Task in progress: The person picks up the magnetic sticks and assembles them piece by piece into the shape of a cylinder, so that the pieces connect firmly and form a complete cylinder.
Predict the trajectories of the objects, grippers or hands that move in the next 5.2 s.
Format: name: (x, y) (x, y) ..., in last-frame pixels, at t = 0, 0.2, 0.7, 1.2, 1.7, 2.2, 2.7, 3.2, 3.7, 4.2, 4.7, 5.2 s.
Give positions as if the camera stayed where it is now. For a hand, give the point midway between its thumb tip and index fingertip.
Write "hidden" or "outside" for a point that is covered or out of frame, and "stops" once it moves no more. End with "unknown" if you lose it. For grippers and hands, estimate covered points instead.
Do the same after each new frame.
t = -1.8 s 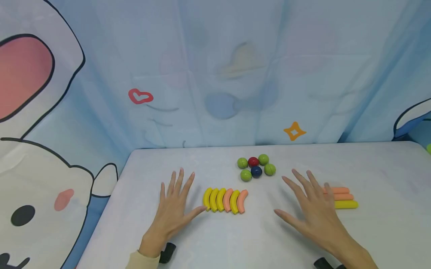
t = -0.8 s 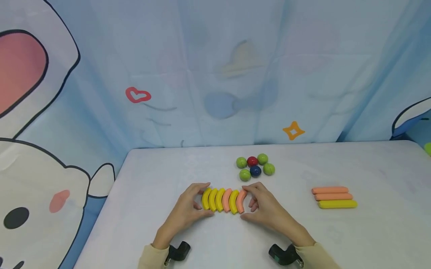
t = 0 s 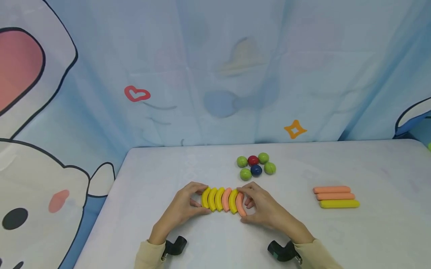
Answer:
bunch of curved magnetic sticks: (222, 200) (222, 199) (217, 198) (204, 197) (200, 197) (193, 198) stops
curved peach magnetic stick: (240, 204) (240, 203) (235, 200) (221, 198) (216, 198) (217, 199) (219, 194) (225, 198) (231, 202) (238, 201) (245, 203) (245, 201)
curved yellow magnetic stick: (232, 201) (232, 201) (228, 199) (215, 198) (210, 198) (212, 195) stops
curved peach magnetic stick: (226, 200) (226, 199) (221, 198) (208, 196) (202, 196) stops
green magnetic ball: (246, 174) (246, 174) (246, 174) (246, 174) (246, 174) (246, 174) (245, 174) (243, 177) (247, 193) (260, 200) (260, 204) (260, 205)
left hand: (222, 197) (222, 197) (218, 196) (205, 195) (201, 195) (202, 190) (234, 189) (235, 193) (243, 201) (250, 200) (255, 202) (256, 201)
right hand: (249, 203) (249, 202) (245, 199) (233, 197) (227, 197) (231, 195) (253, 173) (251, 175) (255, 193) (268, 202) (268, 203) (266, 205)

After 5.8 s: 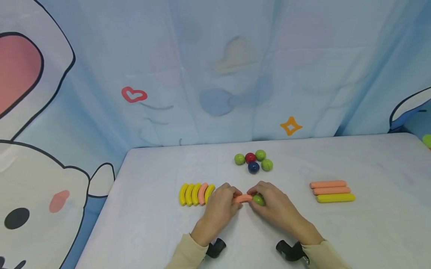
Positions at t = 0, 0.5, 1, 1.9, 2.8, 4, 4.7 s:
curved peach magnetic stick: (242, 198) (260, 193) (272, 190) (273, 190) (273, 188) (264, 190) (263, 192)
green magnetic ball: (259, 200) (277, 197) (290, 196) (290, 196) (290, 196) (280, 198) (275, 213)
dark blue magnetic ball: (254, 167) (254, 167) (254, 167) (253, 181) (248, 195) (247, 192) (247, 191)
left hand: (253, 198) (251, 192) (264, 170) (267, 180) (264, 195) (263, 192) (264, 191)
right hand: (260, 196) (279, 193) (291, 192) (292, 192) (290, 192) (280, 192) (274, 193)

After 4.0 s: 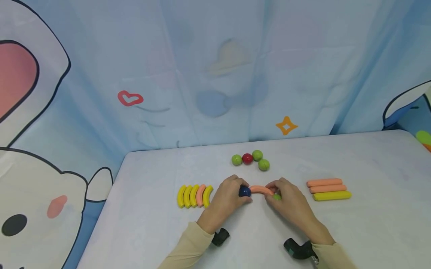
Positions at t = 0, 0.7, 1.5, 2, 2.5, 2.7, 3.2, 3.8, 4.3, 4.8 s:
curved peach magnetic stick: (261, 190) (260, 192) (268, 194) (274, 193) (274, 193) (274, 193) (267, 192) (262, 191) (261, 192) hidden
curved yellow magnetic stick: (207, 195) (207, 195) (207, 195) (213, 196) (218, 197) (224, 203) (232, 195) (238, 191) stops
green magnetic ball: (277, 197) (272, 212) (278, 217) (284, 218) (284, 217) (283, 217) (278, 215) (272, 214) stops
dark blue magnetic ball: (244, 192) (245, 191) (256, 190) (261, 189) (261, 189) (260, 189) (254, 188) (248, 188) stops
left hand: (261, 192) (261, 191) (266, 182) (235, 180) (231, 192) (235, 200) (245, 194) (250, 191) (250, 192) (247, 193)
right hand: (277, 191) (271, 192) (275, 193) (282, 193) (282, 193) (280, 193) (274, 191) (269, 191) (265, 190) (255, 189)

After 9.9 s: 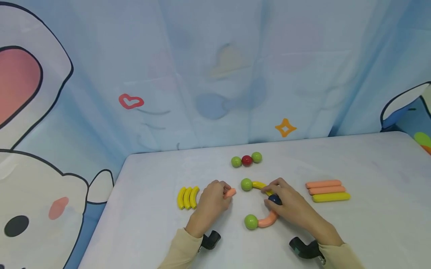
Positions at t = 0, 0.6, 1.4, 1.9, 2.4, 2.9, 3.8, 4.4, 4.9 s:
curved peach magnetic stick: (269, 220) (266, 220) (255, 221) (243, 216) (250, 218) stops
green magnetic ball: (251, 222) (249, 222) (243, 218) (233, 209) stops
dark blue magnetic ball: (275, 200) (273, 201) (272, 201) (268, 204) (265, 207) stops
left hand: (242, 193) (247, 189) (248, 187) (248, 187) (247, 193) (249, 209) stops
right hand: (273, 196) (271, 195) (253, 216) (243, 207) (264, 203) (272, 210) (259, 185) (254, 183) (256, 181)

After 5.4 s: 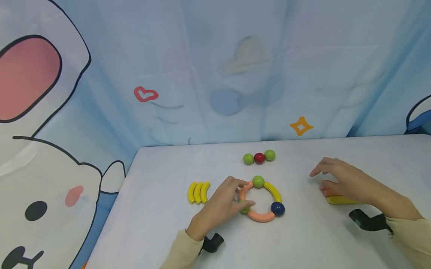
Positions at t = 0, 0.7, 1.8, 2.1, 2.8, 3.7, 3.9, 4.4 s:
straight peach magnetic stick: (336, 184) (330, 182) (260, 162) (257, 163) (256, 169) stops
left hand: (261, 192) (259, 184) stops
right hand: (322, 180) (335, 182) (270, 161) (267, 162) (265, 167) (267, 167) (272, 164) (332, 185)

